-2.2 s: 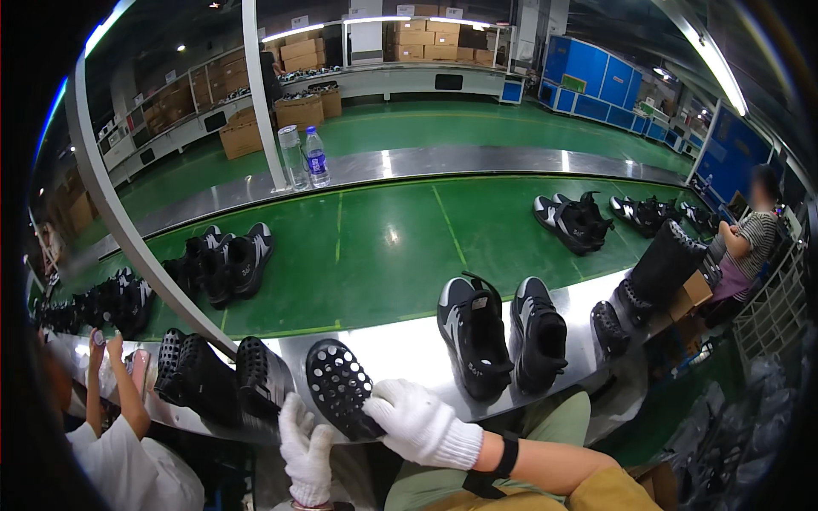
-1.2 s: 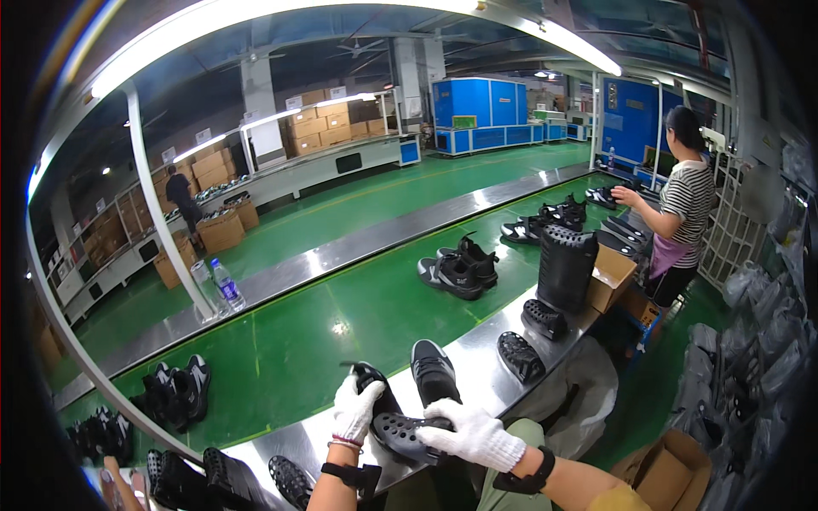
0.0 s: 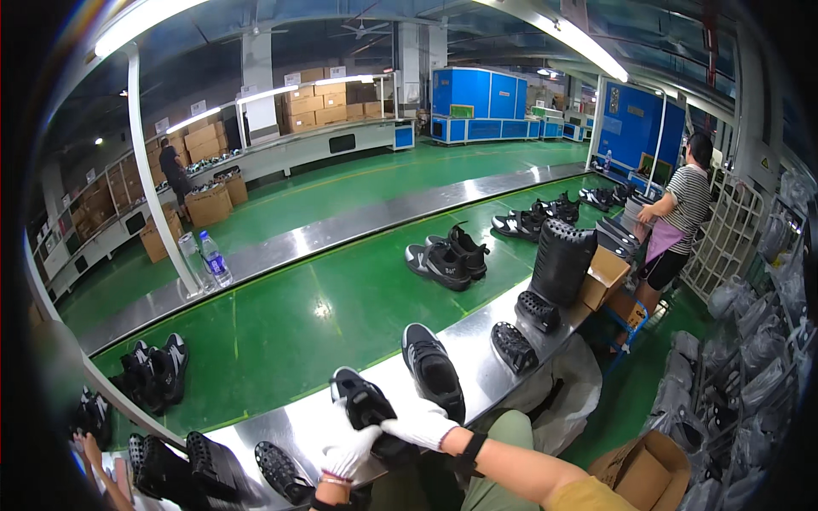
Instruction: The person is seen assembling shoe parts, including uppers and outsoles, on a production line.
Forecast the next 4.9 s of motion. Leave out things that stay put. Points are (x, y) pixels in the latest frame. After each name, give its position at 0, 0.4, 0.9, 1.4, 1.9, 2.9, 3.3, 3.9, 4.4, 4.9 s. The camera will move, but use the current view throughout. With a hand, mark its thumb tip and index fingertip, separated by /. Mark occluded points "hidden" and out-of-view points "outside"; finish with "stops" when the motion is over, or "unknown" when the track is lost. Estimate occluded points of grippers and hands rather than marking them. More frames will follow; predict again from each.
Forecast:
black and grey sneaker: (368, 411) (375, 435) (376, 435) (372, 437) (369, 431) (371, 434) (365, 437) (370, 439) (367, 441) (381, 427)
left hand: (380, 437)/(358, 409) (378, 459)/(358, 425) (383, 452)/(362, 424) (377, 454)/(362, 430) (375, 449)/(355, 418) (380, 452)/(371, 423) (384, 459)/(353, 435) (356, 465)/(337, 452) (382, 487)/(368, 470) (368, 456)/(350, 436)
right hand: (382, 424)/(392, 409) (392, 439)/(393, 420) (391, 441)/(403, 429) (390, 443)/(397, 432) (389, 444)/(392, 430) (392, 405)/(390, 405) (384, 410)/(382, 409) (383, 425)/(374, 422) (400, 430)/(385, 423) (395, 423)/(388, 406)

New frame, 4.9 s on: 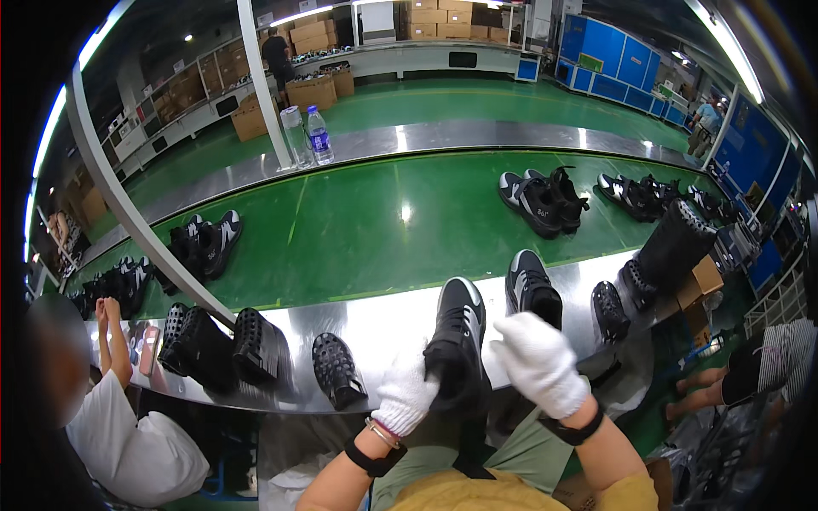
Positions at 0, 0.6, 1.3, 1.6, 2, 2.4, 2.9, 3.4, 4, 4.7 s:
black and grey sneaker: (456, 345) (478, 325) (369, 246) stops
black and grey sneaker: (533, 291) (528, 317) (409, 225) (392, 237) stops
black and grey sneaker: (529, 206) (529, 206) (529, 206) (517, 196) (515, 208) (479, 287) (474, 329) (476, 323) (471, 312) (429, 319)
black and grey sneaker: (557, 198) (557, 198) (557, 198) (547, 182) (547, 194) (539, 263) (553, 330) (553, 330) (553, 330) (516, 300)
black perforated shoe insert: (610, 312) (610, 312) (610, 312) (610, 312) (610, 312) (610, 312) (604, 310) (598, 306) (513, 370) hidden
left hand: (435, 374)/(424, 347) (476, 337)/(461, 309) (428, 382)/(420, 369) (435, 385)/(429, 371) (436, 383)/(432, 370) (433, 364)/(423, 353) (467, 363)/(454, 337) (497, 384)/(482, 340) (497, 328)/(494, 318) (502, 308)/(506, 289)
right hand: (494, 348)/(496, 327) (524, 386)/(526, 352) (410, 254)/(413, 246) (531, 226)/(535, 213) (526, 231)/(533, 224) (500, 318)/(506, 311) (625, 329)/(623, 310) (630, 329)/(630, 304) (521, 389)/(538, 351) (504, 333)/(512, 310)

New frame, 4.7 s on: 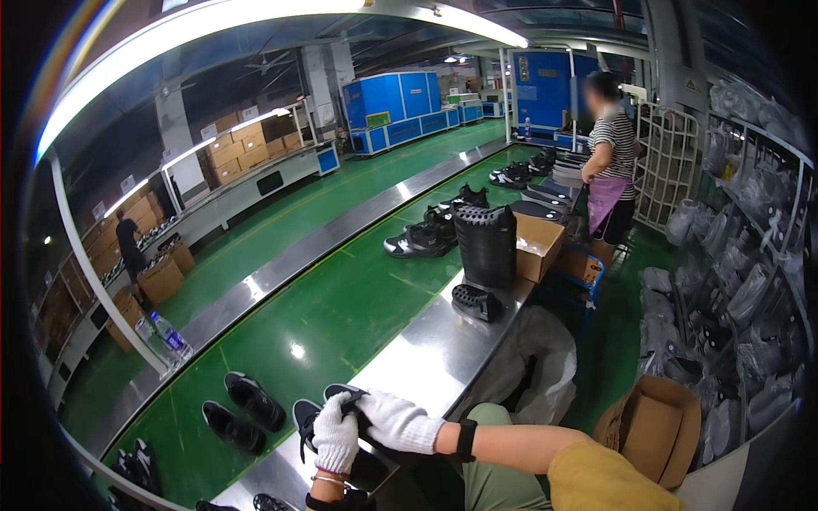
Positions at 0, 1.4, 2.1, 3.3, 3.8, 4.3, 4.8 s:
black and grey sneaker: (350, 404) (354, 404) (365, 402) (344, 422) (333, 416) stops
black perforated shoe insert: (271, 503) (271, 503) (271, 503) (271, 503) outside (279, 482) (309, 492)
left hand: (354, 412)/(347, 395) (372, 428)/(361, 400) (384, 408)/(382, 404) (354, 439)/(341, 421) outside outside/(256, 510) (276, 493)/(272, 478)
right hand: (368, 429)/(362, 408) (363, 415)/(350, 420) (399, 415)/(393, 396) (391, 428)/(385, 407) (353, 395)/(335, 376) (306, 504)/(291, 469) (316, 501)/(292, 467)

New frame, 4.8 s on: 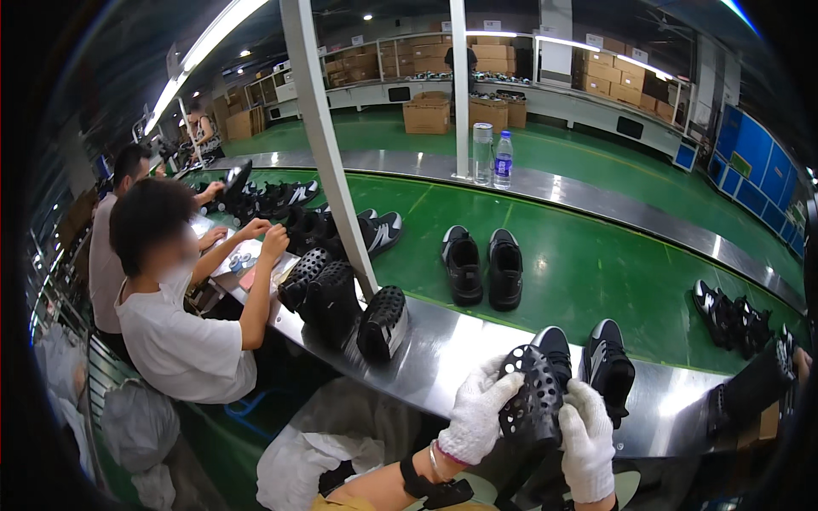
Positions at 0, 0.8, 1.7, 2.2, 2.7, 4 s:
black and grey sneaker: (553, 354) (549, 380) (539, 369) (537, 369) (540, 374) (578, 362)
black perforated shoe insert: (529, 397) (604, 426) hidden hidden hidden hidden
left hand: (522, 376)/(520, 357) (548, 406)/(555, 377) (553, 375)/(562, 363) (553, 399)/(563, 382) (536, 408)/(544, 383) (563, 375)/(562, 347)
right hand: (549, 422)/(574, 381) (626, 438)/(636, 424) (538, 401)/(574, 382) (547, 398)/(563, 382) (565, 385)/(562, 374) (565, 427)/(580, 402)

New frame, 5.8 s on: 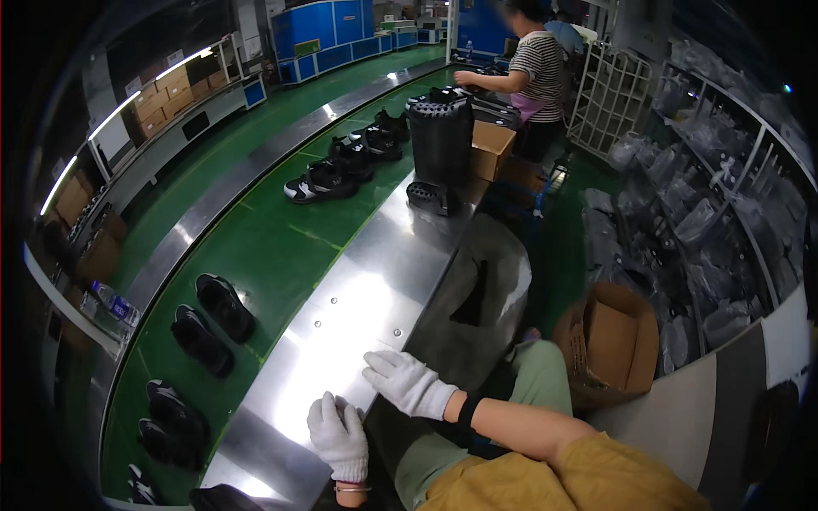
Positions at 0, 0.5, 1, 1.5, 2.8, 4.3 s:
left hand: (346, 410)/(329, 397) (392, 354)/(372, 332) (408, 353)/(382, 316) (403, 363)/(372, 324) (402, 382)/(367, 344) (404, 375)/(371, 339)
right hand: (381, 385)/(370, 371) (479, 332)/(478, 330) (469, 340)/(469, 339) (479, 332)/(477, 331) (451, 346)/(453, 343) (488, 315)/(489, 313)

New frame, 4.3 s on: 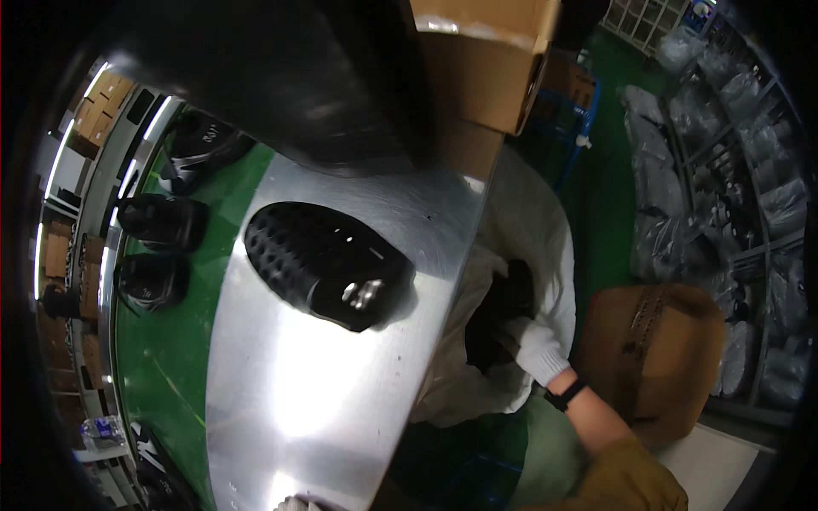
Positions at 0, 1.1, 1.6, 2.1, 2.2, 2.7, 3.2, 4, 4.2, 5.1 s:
small stack of black shoe inserts: (327, 264) (327, 264) (327, 264) (327, 264) (327, 264) (327, 264) (327, 264) (376, 226) (441, 232) (220, 371)
bunch of black perforated shoe inserts: (501, 326) outside hidden hidden hidden outside (266, 500) (261, 458) (261, 458) (229, 425)
left hand: outside/(309, 506) outside outside/(245, 503) outside outside outside (304, 501)/(297, 459) outside/(284, 503) outside/(299, 501) outside
right hand: (503, 338)/(505, 329) outside outside outside outside outside (323, 484)/(308, 442) (387, 259)/(422, 199) (435, 267)/(481, 207) (282, 419)/(260, 370)

